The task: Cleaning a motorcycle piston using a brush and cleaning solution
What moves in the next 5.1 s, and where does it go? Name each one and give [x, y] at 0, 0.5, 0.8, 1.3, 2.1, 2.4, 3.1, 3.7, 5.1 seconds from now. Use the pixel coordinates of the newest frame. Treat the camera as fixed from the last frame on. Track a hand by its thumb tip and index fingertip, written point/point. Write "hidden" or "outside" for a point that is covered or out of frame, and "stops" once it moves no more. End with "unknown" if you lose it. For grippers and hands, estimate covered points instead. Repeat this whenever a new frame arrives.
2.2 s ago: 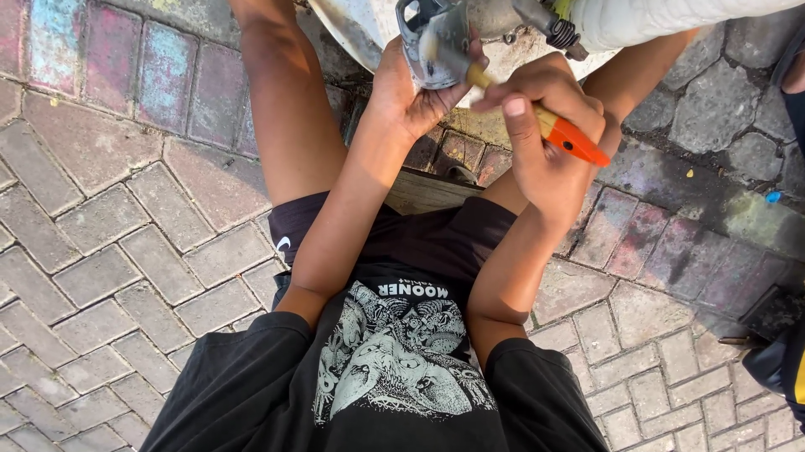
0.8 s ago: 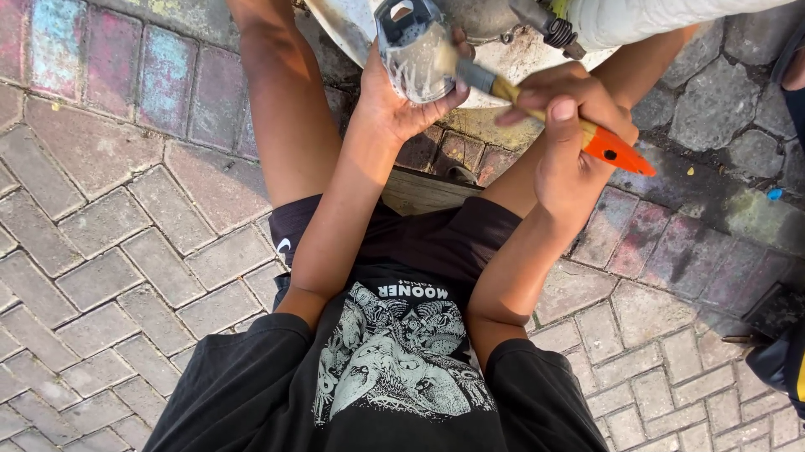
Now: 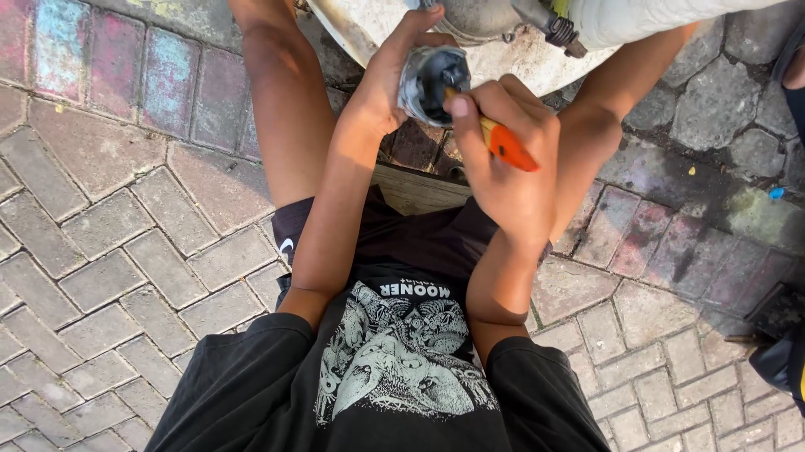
gray metal piston: [433, 84] [415, 49] [413, 59] [417, 51] [420, 67] [403, 85] [414, 108] [422, 121] [429, 132]
orange-tipped wooden paintbrush: [487, 127] [524, 117] [553, 128] [537, 118] [565, 126] [565, 131] [569, 130] [559, 101] [547, 99]
left hand: [439, 15]/[452, 44] [412, 10]/[457, 45] [417, 20]/[450, 61] [405, 16]/[455, 46] [432, 20]/[461, 61] [406, 59]/[439, 18] [450, 21]/[490, 96] [450, 34]/[475, 48] [458, 77]/[454, 112]
right hand: [461, 98]/[464, 126] [533, 85]/[494, 112] [564, 101]/[519, 122] [543, 103]/[511, 105] [585, 101]/[537, 118] [580, 111]/[536, 121] [598, 109]/[544, 127] [604, 77]/[544, 105] [585, 60]/[536, 91]

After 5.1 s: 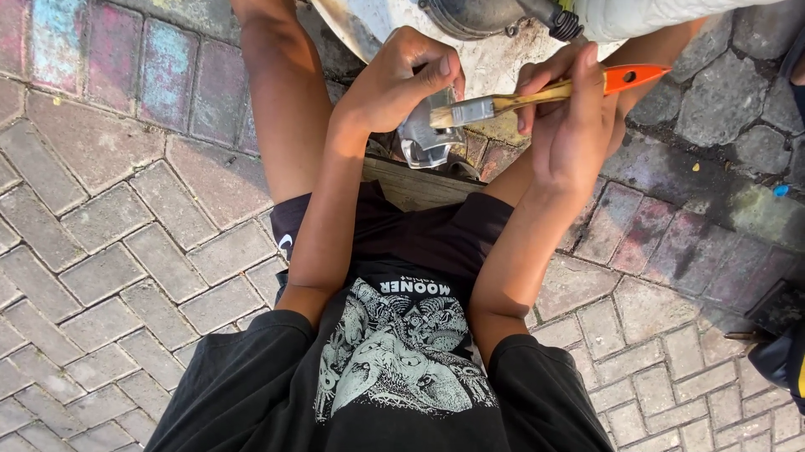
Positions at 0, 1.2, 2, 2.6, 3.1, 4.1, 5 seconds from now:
gray metal piston: [428, 128] [436, 61] [438, 53] [434, 53] [446, 56] [440, 56] [437, 45]
orange-tipped wooden paintbrush: [550, 94] [542, 122] [502, 95] [512, 96] [500, 91] [486, 103] [489, 99]
left hand: [457, 71]/[454, 107] outside/[433, 36] [428, 15]/[447, 29] [430, 14]/[433, 25] [450, 14]/[447, 11] [435, 5]/[453, 46] [432, 0]/[448, 61]
right hand: [589, 53]/[538, 85] [538, 94]/[503, 119] [478, 69]/[489, 90] [506, 67]/[512, 108] [479, 60]/[475, 89] [455, 88]/[460, 75] [465, 87]/[467, 76]

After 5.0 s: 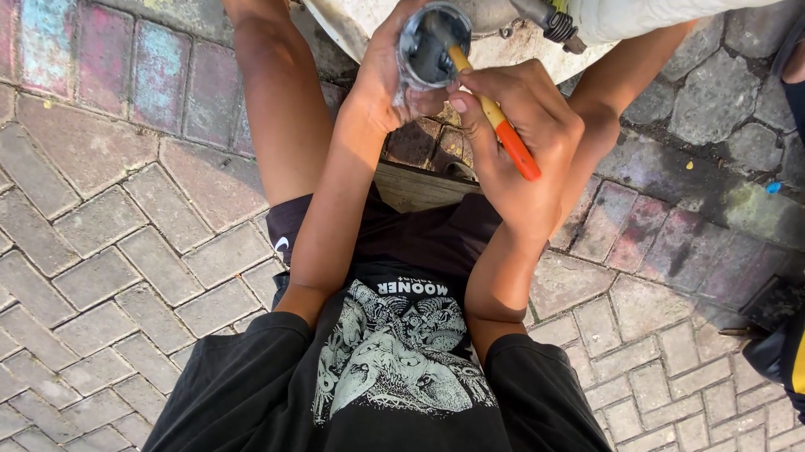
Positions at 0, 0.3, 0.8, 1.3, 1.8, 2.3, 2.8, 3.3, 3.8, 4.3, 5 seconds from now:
gray metal piston: [433, 48] [437, 56] [438, 48] [428, 79] [441, 81] [445, 81] [438, 74] [444, 79] [446, 45] [444, 52] [439, 42]
orange-tipped wooden paintbrush: [485, 103] [486, 109] [505, 96] [526, 128] [520, 136] [507, 127] [527, 141] [509, 129] [508, 106] [496, 90] [499, 95]
left hand: [427, 3]/[444, 64] [431, 10]/[454, 49] [429, 0]/[442, 39] [429, 30]/[449, 31] [446, 46]/[466, 56] [452, 48]/[473, 55] [442, 37]/[457, 41] [447, 36]/[467, 55] [433, 3]/[458, 64] [437, 8]/[441, 45] [432, 1]/[450, 62]
right hand: [461, 92]/[463, 80] [462, 90]/[460, 85] [485, 78]/[480, 72] [502, 93]/[481, 105] [510, 100]/[499, 137] [476, 105]/[472, 107] [509, 105]/[489, 126] [483, 96]/[470, 104] [481, 86]/[485, 78] [465, 75]/[466, 61] [477, 88]/[467, 73]

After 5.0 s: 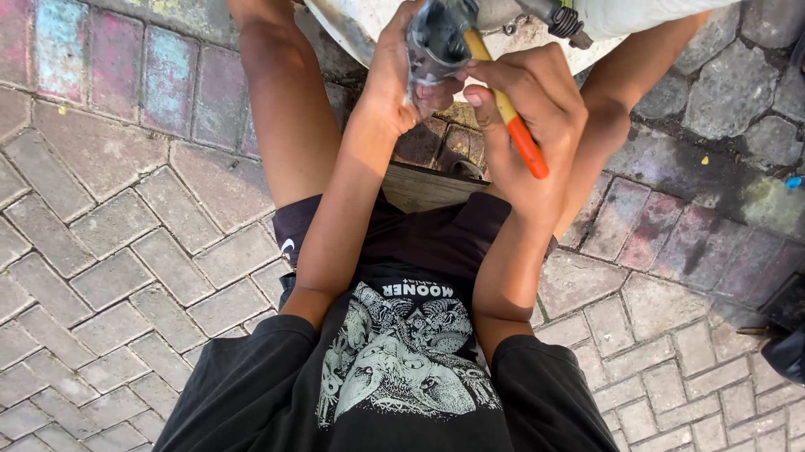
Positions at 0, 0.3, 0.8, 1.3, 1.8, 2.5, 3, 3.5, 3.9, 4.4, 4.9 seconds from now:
gray metal piston: [439, 40] [446, 41] [438, 34] [435, 43] [438, 59] [446, 55] [441, 46] stops
orange-tipped wooden paintbrush: [498, 94] [494, 92] [495, 88] [524, 111] [510, 121] [548, 117] [529, 116] [553, 101] [551, 122] [541, 116] [542, 112]
left hand: outside/[451, 60] [434, 2]/[451, 61] outside/[431, 35] [408, 9]/[423, 14] [405, 6]/[456, 15] [413, 7]/[460, 18] [404, 9]/[445, 10] [398, 19]/outside [405, 21]/[445, 18] [404, 23]/outside [406, 17]/[435, 8]
right hand: [475, 87]/[465, 72] [469, 83]/[467, 83] [473, 76]/[467, 61] [509, 98]/[487, 106] [485, 103]/[470, 118] [575, 88]/[537, 110] [541, 87]/[507, 112] [570, 80]/[537, 91] [571, 107]/[536, 120] [552, 100]/[518, 115] [551, 97]/[520, 109]

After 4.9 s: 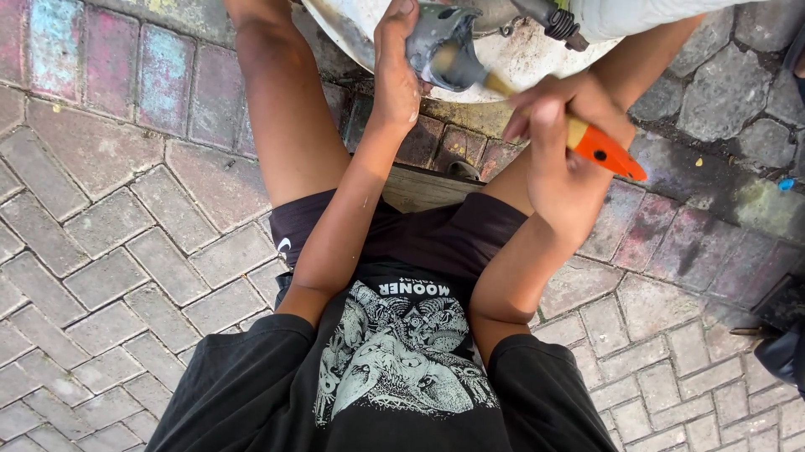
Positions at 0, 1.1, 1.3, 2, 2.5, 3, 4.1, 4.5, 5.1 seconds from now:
gray metal piston: [441, 45] [442, 53] [440, 51] [456, 53] [454, 54] [453, 52] [451, 46] [425, 23] [398, 23]
orange-tipped wooden paintbrush: [541, 114] [552, 104] [565, 116] [541, 105] [542, 115] [521, 113] [528, 99] [495, 107] [478, 127]
left hand: [406, 19]/[434, 10] [407, 17]/[442, 20] [403, 10]/[442, 13] [426, 13]/[460, 7] [420, 10]/[450, 26] [429, 9]/outside [421, 6]/[450, 43] [391, 13]/[400, 14] [370, 23]/[364, 10]
right hand: [550, 99]/[519, 111] [548, 93]/[527, 100] [571, 93]/[538, 108] [530, 90]/[505, 86] [531, 94]/[504, 101] [502, 88]/[485, 98] [510, 73]/[487, 83] [481, 108]/[473, 84] [461, 128]/[459, 118]

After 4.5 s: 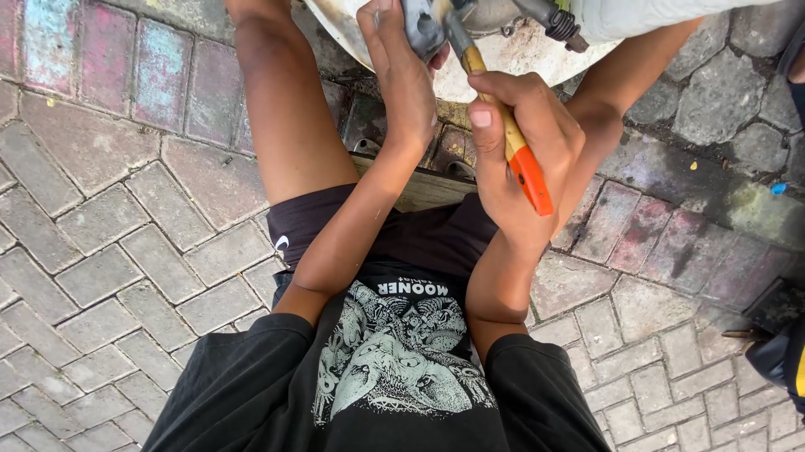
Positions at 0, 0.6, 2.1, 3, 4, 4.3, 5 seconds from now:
gray metal piston: [425, 23] [399, 22] [474, 80] [409, 63] [415, 72] [414, 67] [427, 115]
orange-tipped wooden paintbrush: [497, 107] [479, 126] [518, 124] [534, 154] [534, 154] [545, 169] [607, 178]
left hand: [392, 11]/[401, 13] [371, 21]/[364, 9] [476, 26]/[484, 58] [425, 14]/[454, 51] [435, 26]/[454, 71] [430, 21]/[451, 55] [433, 76]/[469, 97]
right hand: [483, 107]/[475, 84] [463, 128]/[460, 118] [498, 90]/[492, 110] [532, 131]/[502, 140] [525, 132]/[503, 154] [540, 138]/[506, 151] [661, 167]/[619, 183]

